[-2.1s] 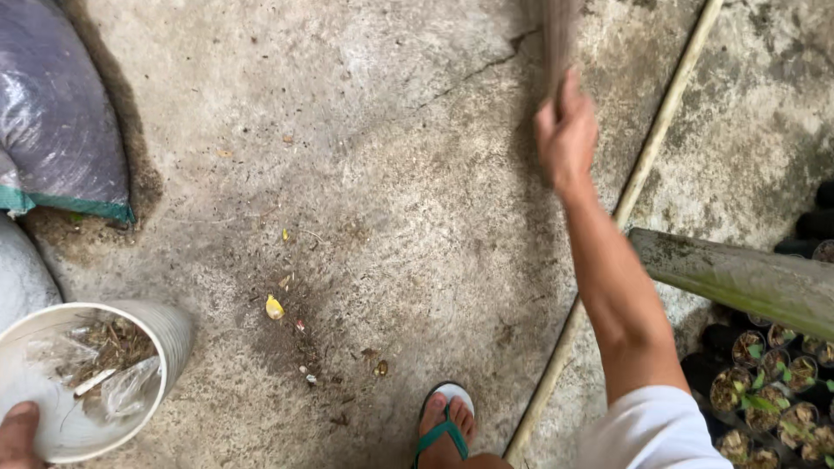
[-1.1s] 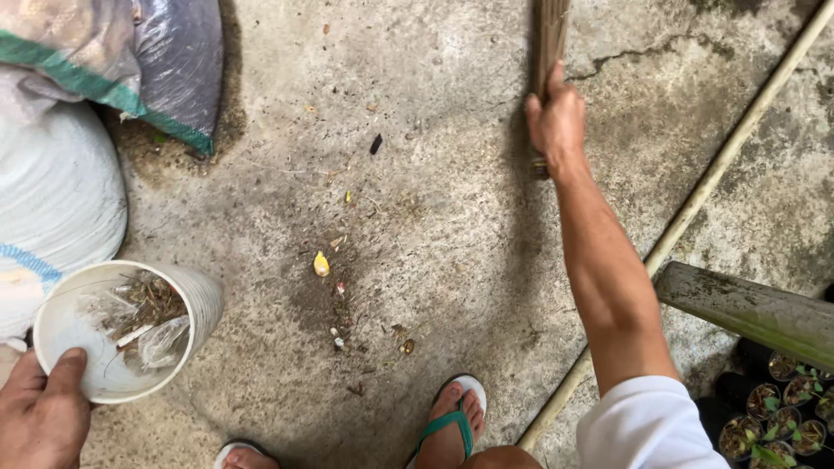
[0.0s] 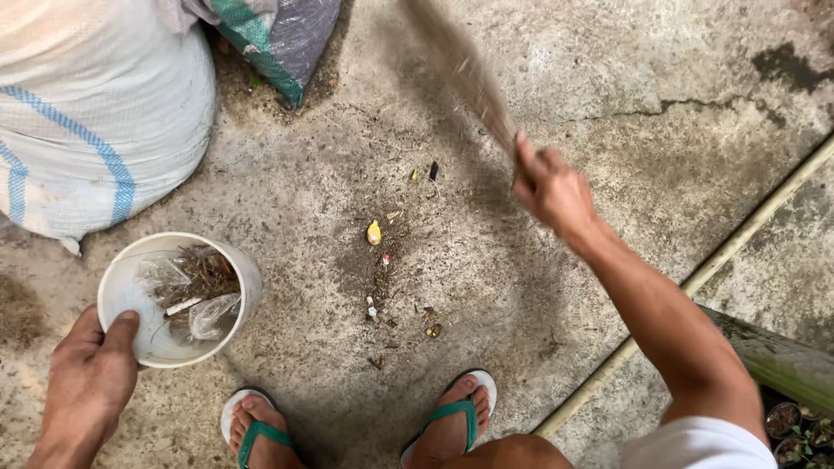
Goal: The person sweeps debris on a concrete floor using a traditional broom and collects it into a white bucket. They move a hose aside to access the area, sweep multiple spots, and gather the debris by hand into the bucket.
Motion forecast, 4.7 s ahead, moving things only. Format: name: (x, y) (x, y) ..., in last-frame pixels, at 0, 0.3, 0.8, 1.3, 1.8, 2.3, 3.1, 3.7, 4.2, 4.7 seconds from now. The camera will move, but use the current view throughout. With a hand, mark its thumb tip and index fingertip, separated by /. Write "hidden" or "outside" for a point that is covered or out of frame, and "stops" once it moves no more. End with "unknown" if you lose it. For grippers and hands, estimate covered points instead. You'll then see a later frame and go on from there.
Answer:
brown stick broom: (474, 86) (421, 89) (491, 104) (570, 113) (562, 154) (456, 187) (296, 279) (351, 280) (344, 253) (487, 92)
small white plastic bucket: (176, 298) (200, 295) (205, 288) (206, 300) (204, 296) (191, 292) (57, 351) (97, 317) (183, 231) (132, 297)
left hand: (130, 317)/(134, 310) (148, 306)/(155, 294) (158, 306)/(159, 294) (161, 309)/(168, 297) (163, 313)/(164, 293) (150, 314)/(159, 299) (17, 396)/(19, 371) (52, 361)/(55, 330) (123, 237)/(134, 214) (81, 326)/(81, 299)
right hand: (519, 167)/(512, 136) (485, 152)/(466, 122) (521, 193)/(516, 159) (571, 190)/(570, 175) (574, 239)/(568, 234) (494, 268)/(493, 233) (326, 347)/(334, 307) (350, 350)/(367, 309) (374, 325)/(385, 295) (517, 153)/(517, 115)

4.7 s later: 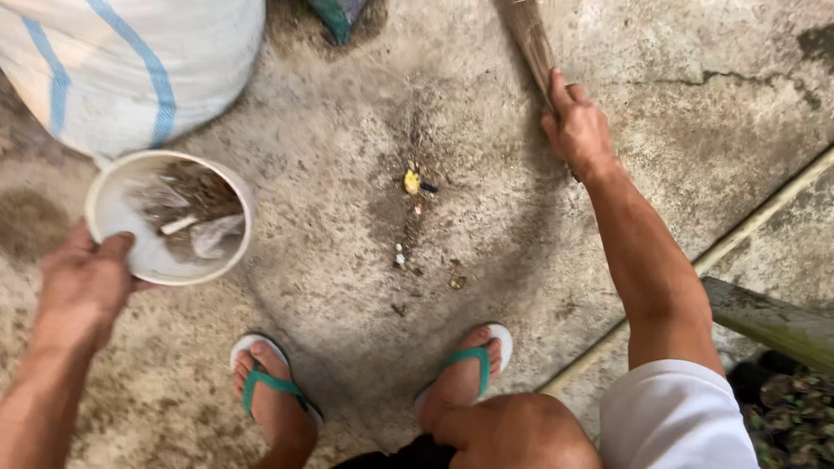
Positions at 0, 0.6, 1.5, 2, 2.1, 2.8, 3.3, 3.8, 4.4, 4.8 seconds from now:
brown stick broom: (532, 46) (490, 142) (547, 130) (578, 176) (518, 192) (605, 237) stops
small white plastic bucket: (171, 218) (180, 218) (217, 192) (281, 156) (300, 141) (350, 162) (383, 189) (301, 176) (282, 195) (296, 208)
clump of dirt and leaf debris: (414, 195) (414, 195) (414, 195) (414, 195) (414, 195) (414, 195) (414, 195) (414, 195) (402, 246) (395, 275)
small whitish lump of litter: (672, 393) (672, 393) (672, 393) (672, 393) (672, 393) (662, 388) (452, 231) (302, 180) (280, 197) (291, 209)
left hand: (124, 239)/(121, 214) (140, 242)/(144, 227) (174, 212)/(180, 198) (250, 157)/(257, 145) (266, 140)/(271, 132) (318, 162)/(327, 145) (340, 180)/(349, 156) (259, 191)/(261, 169) (235, 208)/(241, 184) (248, 219)/(257, 201)
right hand: (556, 111)/(561, 70) (555, 189)/(541, 169) (574, 206)/(574, 178) (558, 255)/(587, 224) (524, 272)/(547, 239) (658, 382)/(669, 374) (468, 255)/(478, 226) (421, 258)/(456, 228) (382, 272)/(371, 218) (407, 285)/(389, 277)

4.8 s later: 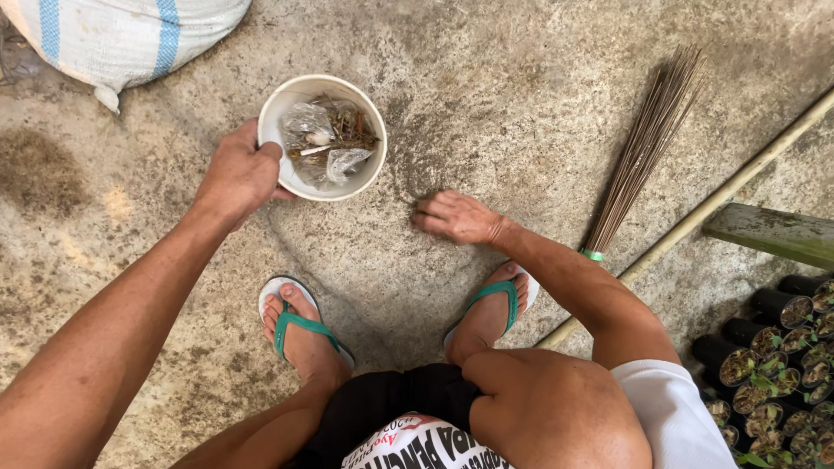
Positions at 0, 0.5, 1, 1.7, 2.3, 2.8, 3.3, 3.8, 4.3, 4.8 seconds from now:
small white plastic bucket: (322, 137) (363, 152) (362, 146) (318, 100) (342, 130) (358, 139) (356, 127) (328, 104) (336, 131) (368, 146)
clump of dirt and leaf debris: (420, 215) (400, 138) (360, 139) (322, 97) (342, 127) (357, 132) (354, 125) (330, 102) (338, 128) (361, 146)
small whitish lump of litter: (318, 137) (349, 152) hidden hidden hidden hidden hidden hidden hidden hidden
left hand: (275, 146)/(281, 131) (318, 155)/(319, 133) (315, 156)/(316, 136) (270, 120)/(274, 104) (294, 141)/(301, 128) (314, 149)/(314, 126) (313, 142)/(312, 121) (281, 122)/(283, 104) (292, 147)/(290, 127) (323, 154)/(324, 130)
right hand: (431, 227)/(413, 217) (396, 117)/(396, 121) (447, 123)/(429, 121) (388, 131)/(393, 88) (441, 227)/(415, 205) (450, 148)/(444, 148) (473, 139)/(474, 119) (390, 172)/(390, 131) (447, 224)/(427, 219) (415, 146)/(399, 129)

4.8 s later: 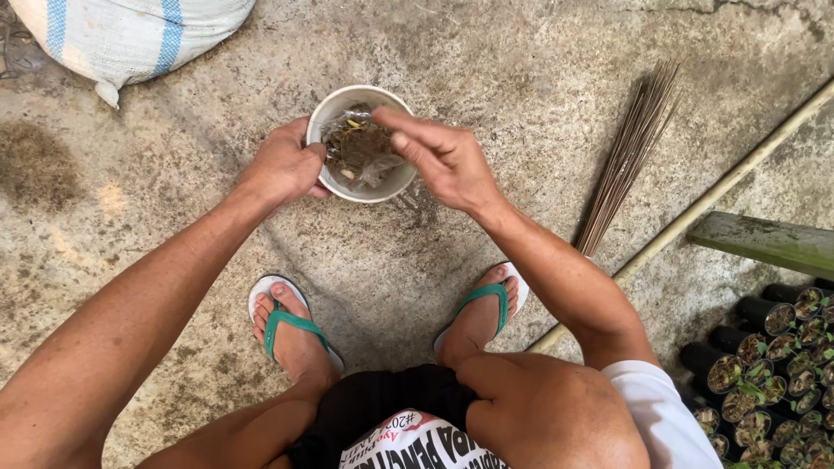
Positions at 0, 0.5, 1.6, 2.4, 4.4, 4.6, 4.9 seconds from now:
brown stick broom: (619, 173) (619, 173) (619, 171) (432, 260) (447, 236) (546, 141) (484, 243)
small white plastic bucket: (364, 143) (334, 124) (349, 127) (178, 57) (185, 53) (186, 50) (191, 58)
clump of dirt and leaf debris: (357, 143) (334, 121) (347, 123) (177, 52) (209, 43) (211, 42) (217, 51)
left hand: (319, 148)/(322, 127) (292, 136)/(293, 118) (307, 142)/(313, 123) (133, 106)/(126, 73) (155, 102)/(151, 70) (149, 99)/(146, 66) (158, 101)/(156, 71)
right hand: (409, 141)/(394, 125) (412, 231)/(405, 200) (584, 202)/(618, 190) (509, 270)/(497, 241) (509, 264)/(501, 227) (591, 199)/(594, 172) (559, 244)/(553, 218)

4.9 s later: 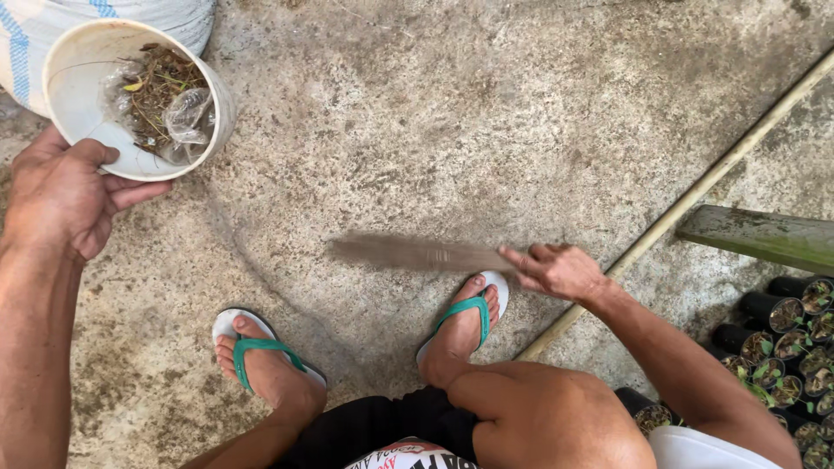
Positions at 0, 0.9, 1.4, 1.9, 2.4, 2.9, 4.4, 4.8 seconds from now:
brown stick broom: (450, 257) (575, 80) (659, 14) outside (638, 10) outside outside outside
small white plastic bucket: (136, 100) (191, 100) (208, 111) (250, 67) outside (385, 11) outside outside
clump of dirt and leaf debris: (162, 91) (212, 92) (230, 103) (275, 62) outside (394, 2) outside outside
left hand: (103, 145)/(104, 115) (154, 138)/(158, 117) (171, 150)/(169, 129) (208, 95)/(196, 71) outside (354, 15)/(358, 3) outside outside
right hand: (533, 251)/(525, 226) (571, 170)/(584, 137) (663, 86)/(681, 61) (661, 56)/(666, 52) (642, 91)/(655, 67) outside outside outside

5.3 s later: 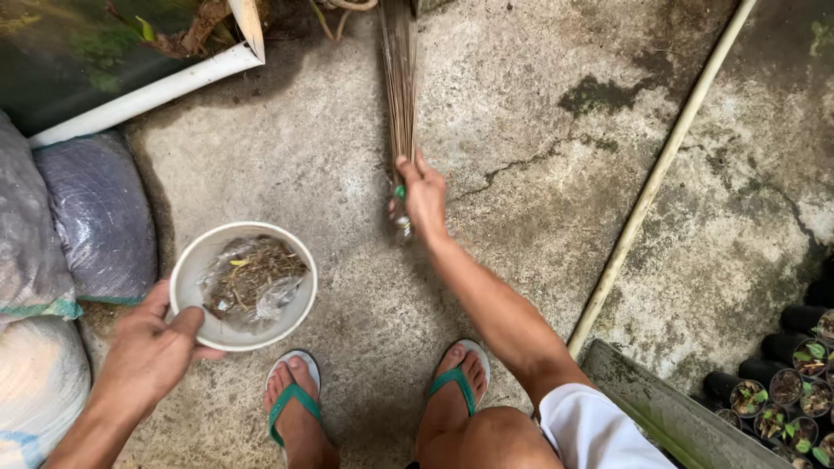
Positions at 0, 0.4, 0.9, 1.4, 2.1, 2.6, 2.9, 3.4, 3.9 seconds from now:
brown stick broom: (401, 98) (402, 106) (406, 148) (421, 164) (392, 132) (394, 170) (506, 149) (505, 129) (471, 90)
small white plastic bucket: (244, 287) (252, 280) (246, 273) (240, 267) (244, 264) (230, 258) (224, 270) (230, 266) (248, 257)
clump of dirt and leaf debris: (253, 276) (264, 269) (258, 265) (251, 258) (255, 257) (242, 250) (239, 264) (245, 261) (262, 251)
left hand: (194, 312)/(193, 278) (208, 299)/(207, 270) (206, 294)/(209, 269) (204, 291)/(208, 264) (207, 287)/(206, 259) (194, 283)/(196, 257) (188, 293)/(193, 270) (193, 290)/(197, 266) (211, 279)/(217, 258)
right hand: (394, 161)/(403, 148) (394, 168)/(407, 149) (400, 204)/(411, 184) (408, 219)/(408, 203) (399, 199)/(396, 188) (425, 223)/(428, 209) (498, 214)/(497, 202) (505, 196)/(514, 177) (487, 150)/(487, 147)

